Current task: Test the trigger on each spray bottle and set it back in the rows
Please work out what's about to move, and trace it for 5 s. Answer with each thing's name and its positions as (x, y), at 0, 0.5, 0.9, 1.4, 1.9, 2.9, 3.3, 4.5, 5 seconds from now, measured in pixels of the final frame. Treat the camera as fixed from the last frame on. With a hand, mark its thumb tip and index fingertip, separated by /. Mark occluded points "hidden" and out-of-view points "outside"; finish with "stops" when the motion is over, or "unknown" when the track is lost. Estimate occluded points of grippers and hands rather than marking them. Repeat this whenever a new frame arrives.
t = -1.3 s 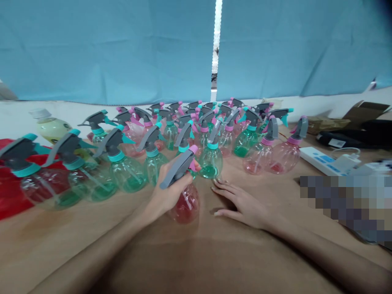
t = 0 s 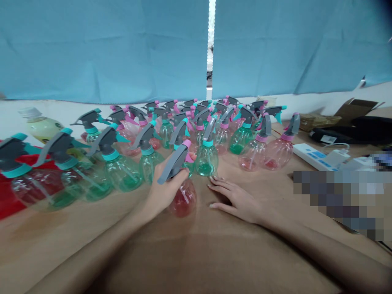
left hand: (186, 169)/(184, 172) (186, 169)/(184, 173) (187, 171)/(186, 174) (187, 172)/(190, 172) (186, 172)/(190, 171) (189, 169)/(193, 157) (188, 171)/(195, 162) (186, 172)/(191, 168) (185, 172)/(191, 168)

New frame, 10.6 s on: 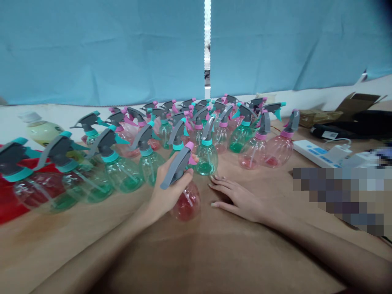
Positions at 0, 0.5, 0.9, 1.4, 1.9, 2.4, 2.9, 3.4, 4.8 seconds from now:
pink spray bottle with grey trigger head: (185, 190) (185, 191) (187, 192) (190, 188) (208, 183) (234, 167) (231, 155) (230, 149) (229, 145)
left hand: (192, 170)/(194, 164) (192, 169)/(191, 167) (193, 170)/(193, 168) (198, 167)/(201, 160) (219, 166)/(221, 155) (260, 157)/(252, 134) (226, 186)/(231, 173) (301, 257)/(324, 245) (251, 217)/(258, 214)
right hand: (214, 207)/(208, 186) (214, 207)/(208, 187) (214, 207)/(208, 186) (215, 213)/(209, 186) (218, 215)/(212, 177) (239, 189)/(240, 162) (233, 165)/(237, 146) (232, 154)/(238, 153) (210, 193)/(206, 187)

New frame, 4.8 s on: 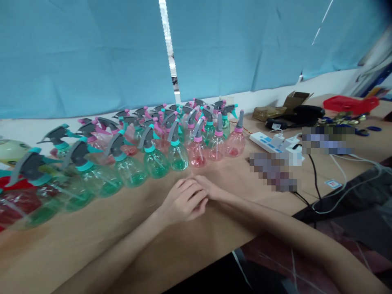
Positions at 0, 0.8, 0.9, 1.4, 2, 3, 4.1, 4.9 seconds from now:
pink spray bottle with grey trigger head: (217, 142) (217, 142) (217, 142) (217, 140) (218, 149) (157, 187) (160, 183) (162, 184)
left hand: (205, 197)/(209, 194) (210, 164)/(211, 158) (211, 163)/(212, 156) (213, 158)/(208, 146) (210, 156)/(210, 150) (159, 172)/(164, 160) (167, 165)/(171, 155) (165, 170)/(172, 162)
right hand: (181, 186)/(179, 182) (213, 140)/(221, 128) (212, 140)/(219, 129) (212, 141)/(218, 135) (213, 150)/(219, 143) (152, 205)/(160, 184) (193, 160)/(203, 142) (183, 192)/(180, 180)

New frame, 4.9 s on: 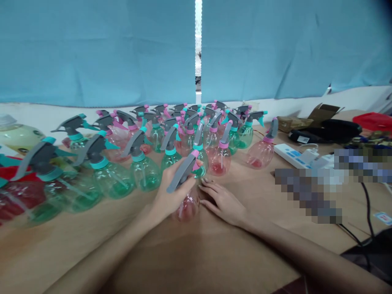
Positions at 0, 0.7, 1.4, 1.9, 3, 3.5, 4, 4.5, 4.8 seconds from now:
left hand: (191, 176)/(199, 168) (189, 177)/(197, 172) (192, 177)/(198, 160) (192, 176)/(198, 159) unknown

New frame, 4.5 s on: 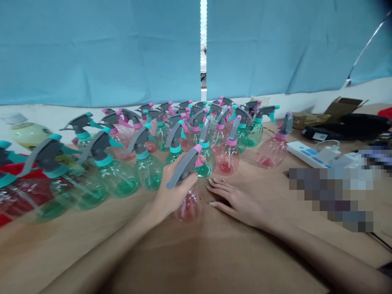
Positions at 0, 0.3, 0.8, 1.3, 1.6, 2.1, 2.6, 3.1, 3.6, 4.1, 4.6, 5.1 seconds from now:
left hand: (197, 172)/(200, 166) (194, 172)/(198, 168) (196, 173)/(198, 167) (194, 175)/(201, 170) (193, 175)/(196, 174) (192, 173)/(196, 171) (192, 172)/(195, 169) (192, 172)/(196, 166) (193, 172)/(195, 170) (192, 173)/(197, 171) (191, 172)/(195, 172) (192, 170)/(193, 173)

